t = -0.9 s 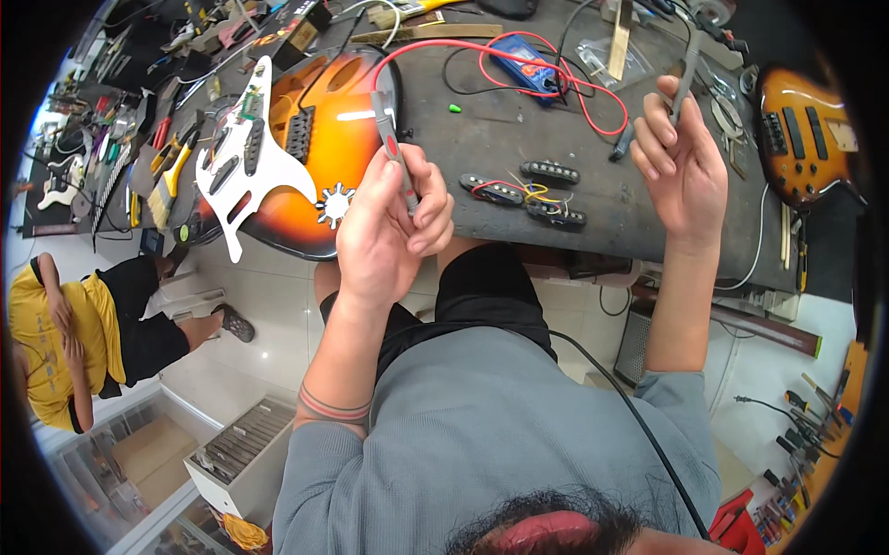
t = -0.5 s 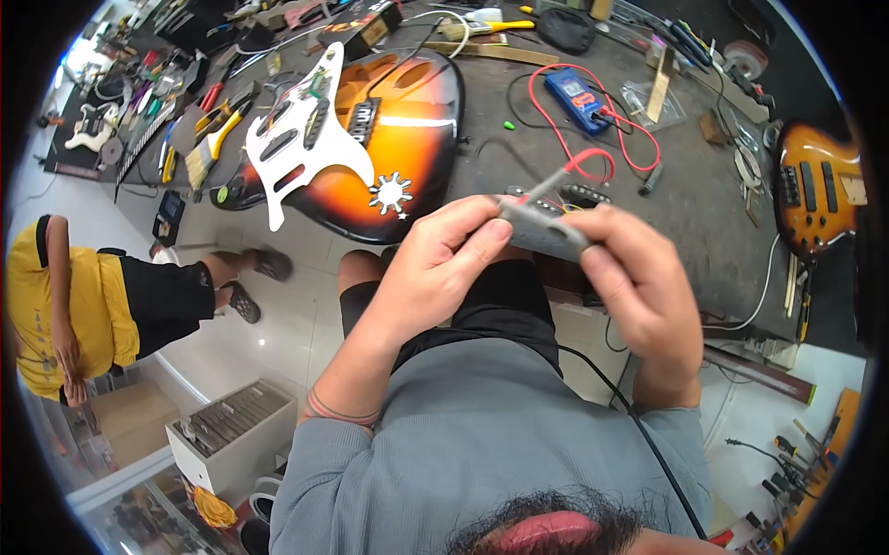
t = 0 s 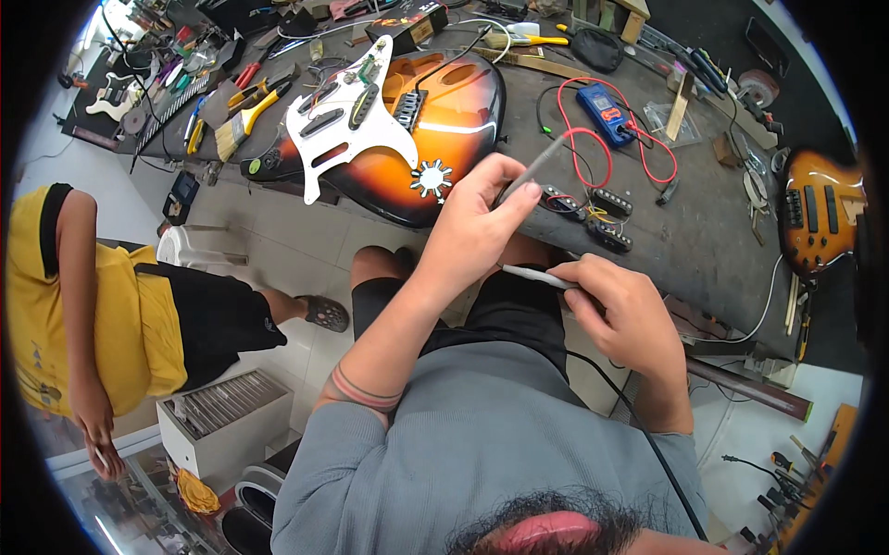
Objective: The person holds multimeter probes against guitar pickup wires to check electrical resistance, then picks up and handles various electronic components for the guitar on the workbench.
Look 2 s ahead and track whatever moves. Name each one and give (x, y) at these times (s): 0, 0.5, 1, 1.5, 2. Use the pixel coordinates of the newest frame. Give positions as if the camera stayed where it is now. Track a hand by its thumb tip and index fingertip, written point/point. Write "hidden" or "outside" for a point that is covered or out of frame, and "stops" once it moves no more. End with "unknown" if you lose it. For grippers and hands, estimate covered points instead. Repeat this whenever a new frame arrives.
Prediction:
gray multimeter probe with red tip: (525, 176) (487, 54) (522, 118) (552, 151) (558, 166)
gray multimeter probe with black tip: (550, 279) (644, 254) (702, 211) (673, 222) (670, 222)
left hand: (535, 183)/(529, 178) (500, 34)/(504, 52) (533, 110)/(545, 103) (576, 160)/(572, 157) (580, 176)/(576, 174)
right hand: (577, 294)/(565, 277) (664, 268)/(652, 259) (701, 211)/(694, 199) (660, 217)/(660, 206) (652, 220)/(655, 210)

